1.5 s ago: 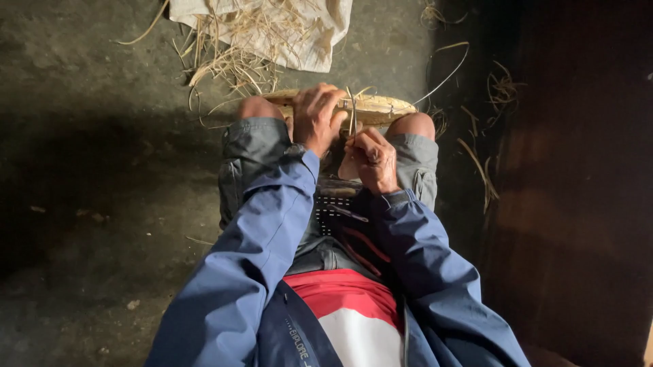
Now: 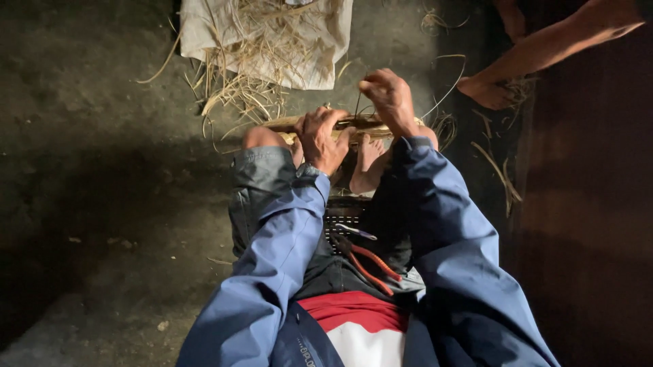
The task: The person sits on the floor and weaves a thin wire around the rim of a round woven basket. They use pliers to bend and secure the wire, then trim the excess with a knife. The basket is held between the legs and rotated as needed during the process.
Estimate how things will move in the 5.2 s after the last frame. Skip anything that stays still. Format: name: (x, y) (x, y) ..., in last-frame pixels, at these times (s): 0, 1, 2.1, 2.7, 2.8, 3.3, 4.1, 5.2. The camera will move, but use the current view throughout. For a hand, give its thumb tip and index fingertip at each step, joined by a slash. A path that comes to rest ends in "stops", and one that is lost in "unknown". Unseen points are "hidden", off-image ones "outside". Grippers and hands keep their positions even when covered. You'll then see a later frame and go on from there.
round woven basket: (342, 125) (349, 131) (356, 132) (356, 133) (356, 133) (358, 134) (364, 135) (362, 140)
thin wire-like binding strip: (358, 104) (367, 117) (389, 98) (403, 101) (405, 103) (412, 99) (415, 95) (410, 94)
right hand: (361, 85)/(362, 88) (360, 125)/(366, 122) (366, 114)/(368, 115) (372, 114)/(373, 116) (385, 103)/(379, 111) (390, 101)/(380, 110) (389, 102)/(381, 108) (423, 75)/(427, 80)

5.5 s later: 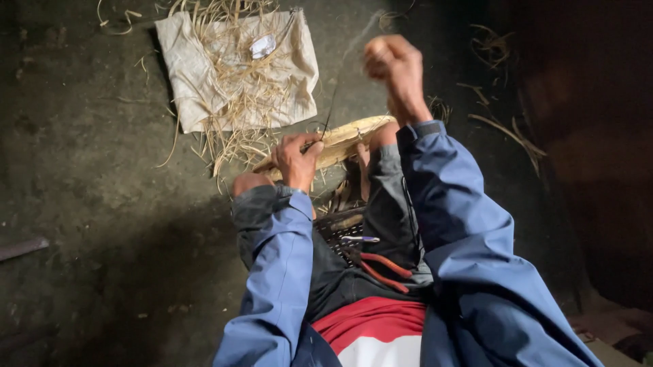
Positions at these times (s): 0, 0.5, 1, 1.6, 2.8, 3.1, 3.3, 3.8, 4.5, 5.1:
thin wire-like binding strip: (338, 82) (336, 121) (359, 107) (349, 112) (362, 87) (372, 99) (381, 96) (393, 92) (359, 116) (420, 114)
right hand: (371, 48)/(369, 50) (328, 116)/(332, 124) (369, 82)/(368, 89) (333, 126)/(342, 127) (336, 119)/(344, 118) (379, 89)/(385, 88) (390, 86)/(398, 88) (425, 72)/(420, 83) (365, 124)/(363, 122) (377, 158)/(371, 140)

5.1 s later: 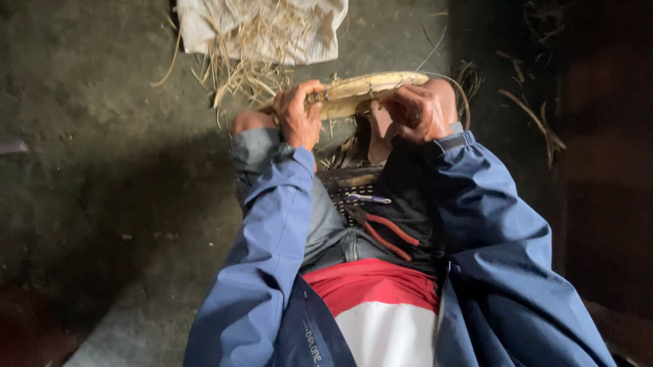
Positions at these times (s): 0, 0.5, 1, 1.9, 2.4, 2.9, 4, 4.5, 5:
round woven basket: (342, 96) (339, 95) (336, 96) (323, 95) (321, 94) (318, 96) (317, 98) (311, 97) (308, 98)
thin wire-like binding strip: (454, 84) (297, 106) stops
small white and purple knife tool: (368, 199) (354, 185) (372, 99) (348, 87) (346, 82) (344, 84) hidden hidden hidden
left hand: (320, 104)/(320, 90) (323, 106)/(322, 92) (323, 105)/(319, 91) (319, 89)/(333, 97) (319, 89)/(335, 99) stops
right hand: (388, 127)/(386, 104) (352, 194)/(352, 195) (366, 109)/(361, 94) (356, 91)/(356, 90) (355, 79)/(365, 83) (369, 83)/(370, 88) (363, 90)/(365, 91) (351, 73)/(362, 85) (341, 67)/(348, 83)

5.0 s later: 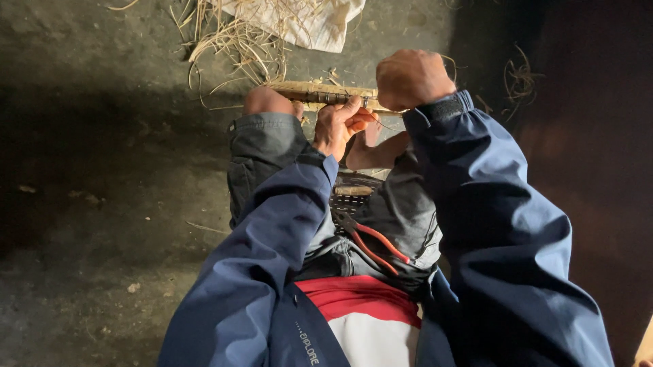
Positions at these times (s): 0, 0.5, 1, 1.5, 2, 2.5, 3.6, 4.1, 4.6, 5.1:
round woven basket: (342, 97) (346, 95) (359, 100) (360, 97) (356, 93) (358, 95) (353, 97) (355, 100) (362, 101) (361, 100)
thin wire-like binding strip: (386, 126) (386, 126) (386, 126) (386, 126) (386, 126) (386, 126) (386, 126) (386, 126) (407, 102) (408, 96)
small white and purple knife tool: hidden hidden (394, 97) (414, 69) (388, 79) (365, 88) (444, 114) (358, 241) stops
left hand: (359, 96)/(369, 112) (358, 93)/(366, 107) (361, 97)/(370, 110) (363, 95)/(372, 110) (361, 93)/(366, 109) (361, 97)/(363, 109) (368, 103)/(373, 91) (367, 103)/(373, 93) (370, 98)/(377, 93) (369, 98)/(377, 89)
right hand: (399, 82)/(400, 99) (370, 76)/(383, 98) (401, 84)/(388, 89) (396, 73)/(408, 83) (374, 93)/(379, 88) (353, 89)/(360, 90) (419, 108)/(412, 115) (356, 227)/(354, 223) (412, 111)/(411, 89) (415, 102)/(413, 82)

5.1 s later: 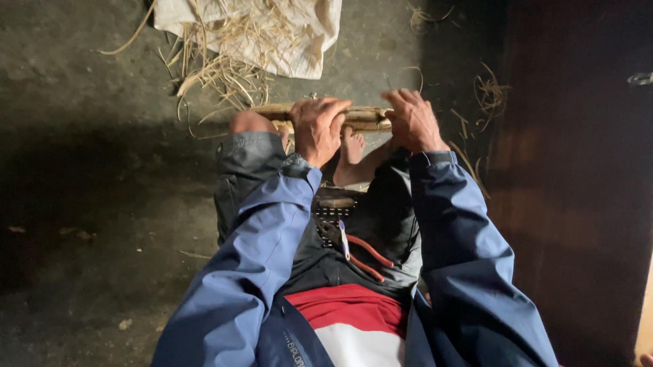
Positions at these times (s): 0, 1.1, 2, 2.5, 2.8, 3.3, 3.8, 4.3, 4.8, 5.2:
thin wire-like binding strip: (372, 108) (396, 104) (380, 135) (364, 154) (362, 157) (364, 155) (377, 166) (375, 135) (389, 120) (364, 158)
left hand: (344, 115)/(350, 106) (343, 125)/(342, 124) (340, 122)/(341, 120) (341, 127)/(344, 106) (342, 128)/(344, 109) (342, 128)/(347, 114) (347, 122)/(353, 116) (343, 122)/(354, 116) (344, 125)/(351, 114) (347, 121)/(353, 105)
right hand: (387, 116)/(383, 98) (591, 61)/(582, 59) (354, 112)/(355, 106) (352, 110)/(354, 114) (352, 115)/(352, 114) (350, 113)/(352, 115) (369, 129)/(362, 126) (351, 136)/(350, 138) (342, 131)/(342, 133) (364, 180)/(365, 180)

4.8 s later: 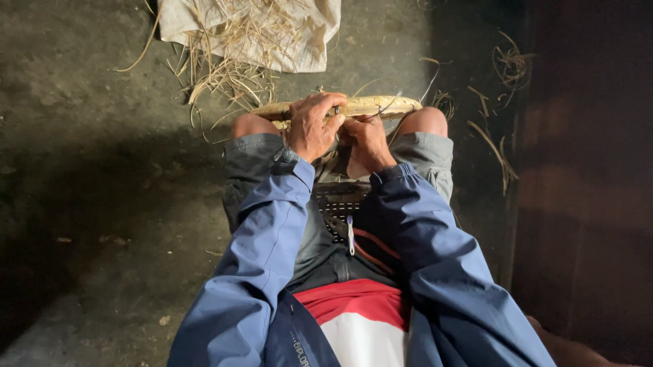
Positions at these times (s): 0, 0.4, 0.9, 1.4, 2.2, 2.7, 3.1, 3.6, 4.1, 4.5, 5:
thin wire-like binding strip: (386, 107) (355, 150) (368, 179) (368, 164) (374, 155) (373, 157) (373, 157) stops
left hand: (340, 117)/(347, 104) (342, 112)/(348, 95) (347, 116)/(350, 113) (350, 123)/(350, 121) (344, 119)/(347, 117) (345, 121)/(345, 118) (347, 121)/(345, 120) (346, 121)/(344, 117) (332, 122)/(335, 104) (321, 120)/(325, 123) (336, 132)/(339, 127)
right hand: (343, 122)/(343, 125) (365, 172)/(366, 172) (380, 228)/(382, 232) (417, 196)/(392, 187) (348, 95)/(348, 90) (346, 97)/(347, 93) (349, 96)/(348, 93) (348, 98)/(343, 97) (350, 98)/(350, 92) (350, 100)/(349, 89) (358, 107)/(351, 96)

